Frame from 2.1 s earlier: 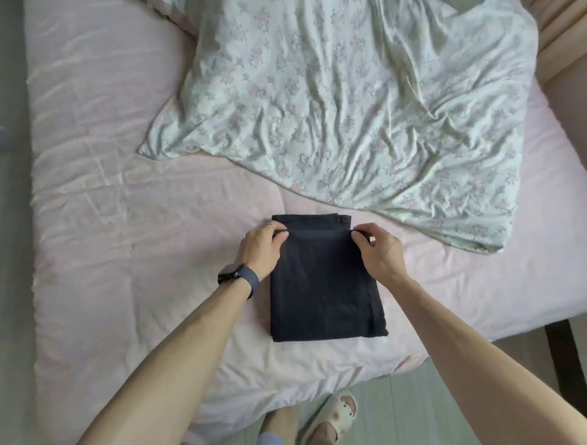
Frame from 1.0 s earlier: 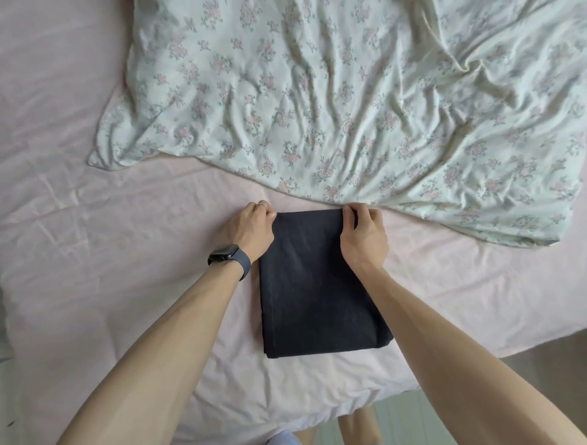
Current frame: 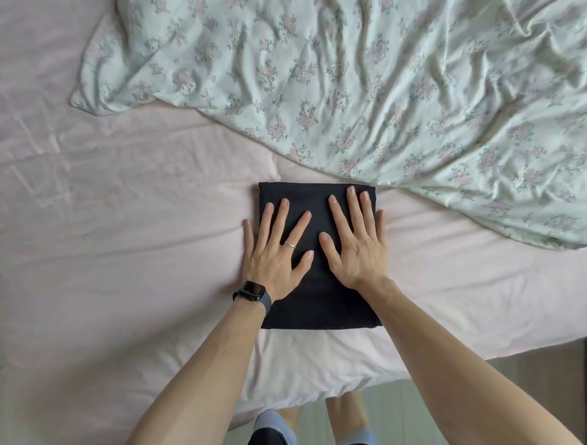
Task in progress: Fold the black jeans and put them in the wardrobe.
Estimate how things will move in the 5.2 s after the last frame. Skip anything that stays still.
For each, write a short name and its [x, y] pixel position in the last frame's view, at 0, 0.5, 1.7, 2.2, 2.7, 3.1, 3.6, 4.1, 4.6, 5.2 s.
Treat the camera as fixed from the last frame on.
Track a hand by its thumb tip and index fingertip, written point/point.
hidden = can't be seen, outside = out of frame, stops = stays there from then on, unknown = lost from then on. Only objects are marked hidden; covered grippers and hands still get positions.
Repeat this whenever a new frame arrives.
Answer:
black jeans: [318, 258] [320, 263] [308, 281] hidden hidden hidden hidden hidden hidden hidden
left hand: [306, 251]/[301, 213] [300, 259]/[256, 231] [286, 276]/[256, 247] unknown
right hand: [327, 232]/[337, 198] [345, 251]/[382, 235] [328, 261]/[352, 229] unknown

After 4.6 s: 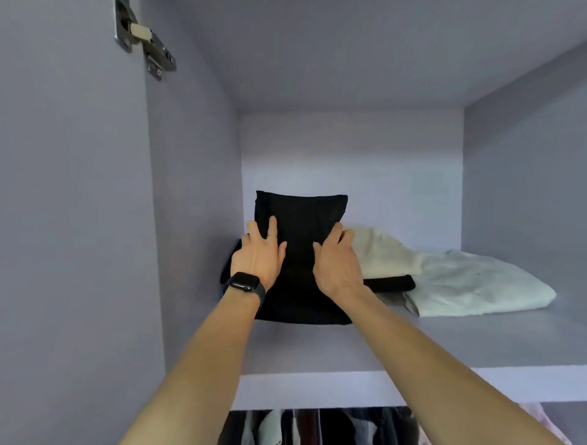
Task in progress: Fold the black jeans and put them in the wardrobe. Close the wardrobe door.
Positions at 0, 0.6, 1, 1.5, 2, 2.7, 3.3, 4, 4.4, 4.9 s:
black jeans: [300, 260] [273, 254] [270, 258] [269, 256] [273, 253] stops
wardrobe door with long black handle: [73, 229] [73, 229] [73, 229] [73, 229] [73, 229] [73, 229] [73, 229] outside outside outside
left hand: [282, 241]/[269, 215] [263, 238]/[254, 228] [258, 241]/[252, 229] [261, 239]/[250, 235] [263, 259]/[260, 252] [288, 327]/[282, 310] outside unknown
right hand: [317, 240]/[339, 221] [287, 247]/[302, 229] [274, 242]/[284, 229] [279, 244]/[284, 246] [282, 259]/[284, 249] [331, 340]/[328, 311] outside unknown

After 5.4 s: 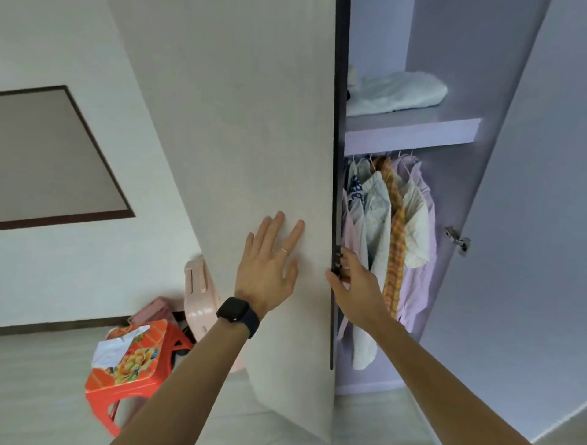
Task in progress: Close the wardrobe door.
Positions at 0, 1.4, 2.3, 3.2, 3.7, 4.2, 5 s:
wardrobe door with long black handle: [261, 184] [271, 144] [271, 144] [271, 144] [253, 129] [261, 128] [257, 107]
plain wardrobe door with lilac inside: [523, 266] [523, 266] outside [464, 145] [445, 104] [443, 110] [448, 97]
left hand: [293, 258]/[295, 221] [403, 243]/[412, 197] outside [397, 235]/[391, 225] [358, 202]/[341, 190] [351, 193]/[343, 199] [328, 130]/[323, 106]
right hand: [329, 270]/[336, 249] [507, 276]/[509, 250] outside [393, 185]/[418, 132] [351, 164]/[380, 110] [346, 157]/[372, 108] [378, 111]/[388, 76]

